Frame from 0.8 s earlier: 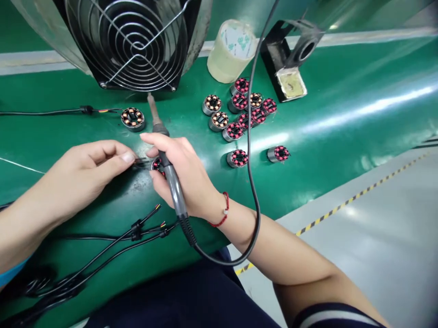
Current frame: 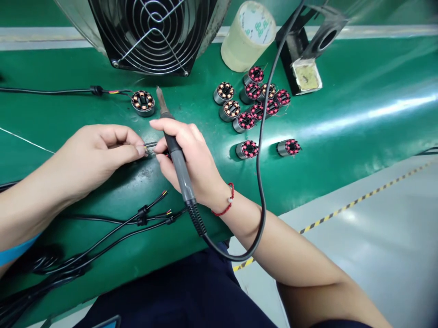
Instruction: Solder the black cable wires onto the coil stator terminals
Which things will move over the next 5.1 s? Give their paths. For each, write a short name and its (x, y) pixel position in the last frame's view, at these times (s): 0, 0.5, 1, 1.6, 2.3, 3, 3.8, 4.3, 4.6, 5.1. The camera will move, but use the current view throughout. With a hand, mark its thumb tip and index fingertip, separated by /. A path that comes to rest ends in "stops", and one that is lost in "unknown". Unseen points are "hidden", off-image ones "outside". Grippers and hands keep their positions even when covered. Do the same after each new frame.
soldering iron: (179, 164) (184, 163) (185, 159) (185, 164) (182, 166) (185, 164) (196, 156) (237, 160) (271, 80) (226, 155)
red coil stator: hidden hidden hidden hidden (165, 161) (167, 159) (155, 142) (135, 128) (46, 73) (52, 38)
copper coil stator: (143, 102) (143, 102) (143, 102) (143, 102) (143, 102) (143, 102) (143, 102) (139, 106) (44, 50) (2, 18)
bundled black cable: (120, 146) (119, 149) (121, 150) (120, 158) (125, 153) (126, 152) outside outside (1, 185) outside
bundled black cable: (48, 92) (48, 92) (48, 92) (48, 92) (48, 92) (48, 92) (48, 92) (48, 92) outside outside
left hand: (143, 149)/(140, 154) (146, 151)/(143, 158) (147, 153)/(143, 157) (150, 159)/(145, 163) (150, 155)/(141, 158) (154, 157)/(149, 157) (129, 128)/(127, 135) (144, 134)/(139, 112) (83, 82)/(78, 77) outside
right hand: (164, 153)/(148, 129) (158, 153)/(148, 129) (157, 155)/(148, 127) (163, 159)/(145, 132) (171, 159)/(149, 134) (172, 157)/(154, 129) (180, 140)/(165, 118) (216, 144)/(200, 125) (262, 61)/(250, 37) (209, 137)/(199, 116)

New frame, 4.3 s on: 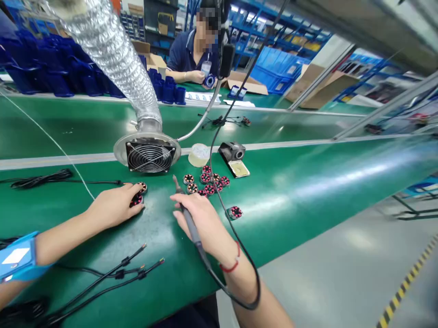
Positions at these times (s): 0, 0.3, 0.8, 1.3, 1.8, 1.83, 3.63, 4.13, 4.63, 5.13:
soldering iron: (190, 220) (205, 179) (180, 217) (182, 216) (189, 215) (189, 216) (179, 232) (221, 248) (222, 224) (171, 225)
red coil stator: (137, 200) (105, 175) (113, 162) (120, 151) (126, 141) stops
copper coil stator: (142, 189) (110, 169) (105, 167) (99, 165) (90, 161) stops
bundled black cable: (10, 242) (50, 232) (18, 208) (88, 166) (57, 132) (57, 132) (57, 132) (57, 132) hidden hidden
bundled black cable: (42, 179) (38, 179) (68, 159) (87, 161) (60, 125) (60, 125) (60, 125) (60, 125) hidden hidden
red coil stator: (204, 214) (204, 214) (204, 214) (204, 214) (204, 214) (204, 214) (204, 214) (204, 214) (204, 214) (159, 221)
bundled black cable: (86, 292) (86, 292) (86, 292) (86, 292) (86, 292) (86, 292) (86, 292) (44, 241) (61, 232) (53, 235)
bundled black cable: (75, 269) (75, 269) (75, 269) (75, 269) (75, 269) (75, 269) (75, 269) (28, 255) (55, 252) (50, 252)
left hand: (141, 203)/(142, 188) (118, 176)/(115, 171) (145, 138)/(141, 134) (94, 173)/(81, 167) (37, 108)/(30, 113) (46, 116)/(42, 128) unknown
right hand: (178, 210)/(169, 200) (199, 173)/(193, 164) (174, 207)/(166, 197) (173, 207)/(166, 197) (178, 205)/(172, 196) (178, 205)/(172, 196) (166, 225)/(157, 211) (204, 237)/(199, 220) (211, 224)/(207, 207) (165, 224)/(153, 210)

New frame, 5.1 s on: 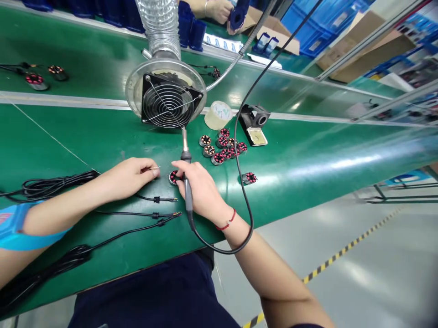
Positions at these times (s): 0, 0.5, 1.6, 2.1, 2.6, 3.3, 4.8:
soldering iron: (188, 182) (181, 183) (178, 190) (189, 185) (201, 186) (194, 190) (224, 206)
red coil stator: (175, 178) (169, 177) (166, 182) (177, 178) stops
bundled black cable: (58, 185) (58, 185) (58, 185) (63, 180) (65, 181) (67, 179) (71, 166)
left hand: (162, 172)/(157, 180) (159, 176)/(156, 182) (163, 176)/(153, 182) (159, 199)/(156, 197) (161, 184)/(155, 186) (166, 181)/(158, 190) (155, 177)/(153, 183)
right hand: (181, 181)/(169, 166) (166, 184)/(166, 162) (166, 190)/(159, 167) (185, 186)/(174, 163) (178, 183)/(187, 159) (168, 185)/(182, 163) (193, 194)/(197, 190)

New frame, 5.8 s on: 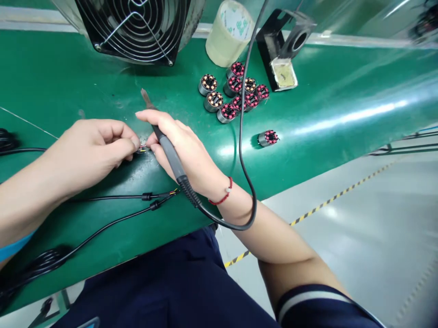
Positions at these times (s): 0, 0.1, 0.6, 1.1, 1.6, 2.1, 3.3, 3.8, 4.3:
soldering iron: (171, 155) (172, 152) (177, 152) (180, 156) (170, 155) (220, 194) (211, 170) (173, 147) (176, 153)
bundled black cable: (10, 142) (5, 141) outside outside (0, 140) (8, 141) (38, 150) (12, 146) (0, 145)
left hand: (134, 145)/(133, 153) (134, 142)/(135, 148) (135, 142)/(134, 150) (138, 151)/(137, 157) (137, 151)/(136, 158) (139, 150)/(138, 159) (138, 147)/(141, 154) (136, 142)/(139, 146) (137, 144)/(139, 149)
right hand: (155, 145)/(131, 122) (158, 142)/(136, 117) (153, 145)/(139, 111) (155, 150)/(141, 118) (154, 147)/(136, 121) (189, 176)/(192, 168) (174, 146)/(158, 127) (161, 142)/(141, 113) (152, 146)/(138, 118)

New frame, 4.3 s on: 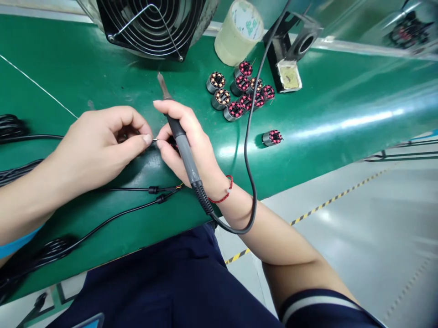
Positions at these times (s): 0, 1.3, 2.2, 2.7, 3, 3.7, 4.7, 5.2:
soldering iron: (183, 148) (203, 152) (247, 187) (234, 169) (201, 156) (186, 141) (178, 133) (178, 148)
red coil stator: (171, 141) (169, 139) (171, 139) (171, 139) (167, 141) (167, 137) (164, 131) (171, 132)
bundled black cable: (14, 128) (14, 128) (30, 136) (30, 137) (29, 136) (3, 128) outside outside
left hand: (147, 136)/(147, 142) (148, 142)/(150, 149) (148, 140)/(148, 148) (149, 139)/(149, 147) (148, 140)/(150, 145) (146, 132)/(146, 136) (139, 128)/(147, 131) (12, 98)/(14, 100)
right hand: (160, 139)/(148, 110) (180, 137)/(166, 112) (199, 168)/(203, 162) (194, 156)/(195, 135) (176, 140)/(151, 111) (178, 133)/(161, 98) (165, 122)/(161, 95) (159, 141)/(161, 112)

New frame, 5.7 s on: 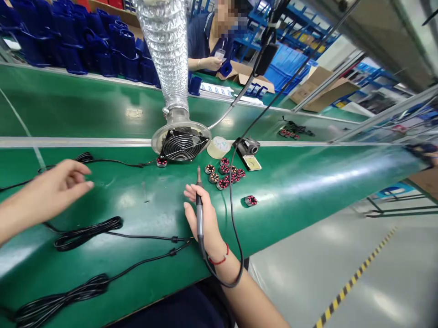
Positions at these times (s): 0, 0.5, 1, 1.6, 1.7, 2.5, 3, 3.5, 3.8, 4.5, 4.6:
soldering iron: (200, 214) (211, 229) (227, 195) (229, 211) (223, 216) (205, 209) (204, 215) (231, 210) stops
red coil stator: (223, 183) (223, 183) (218, 189) (212, 198) (204, 202) (195, 202) (197, 204) (211, 197) stops
bundled black cable: (89, 233) (89, 233) (84, 237) (118, 233) (161, 223) (161, 223) (161, 223) (125, 223) (120, 225) (142, 218) (142, 218)
left hand: (93, 183)/(86, 176) (197, 222)/(182, 222) (156, 244)/(148, 234) (192, 219)/(182, 221) (198, 206)/(186, 211) (187, 191)/(179, 198) (192, 195)/(182, 203) (193, 214)/(184, 220) (191, 215)/(178, 222) (210, 201)/(200, 208) (212, 203)/(202, 210)
right hand: (186, 204)/(187, 187) (190, 223)/(190, 205) (230, 191)/(217, 183) (223, 210)/(213, 199) (219, 215)/(207, 203) (194, 208)/(191, 195) (196, 209)/(188, 196) (217, 203)/(214, 187) (213, 206)/(217, 187) stops

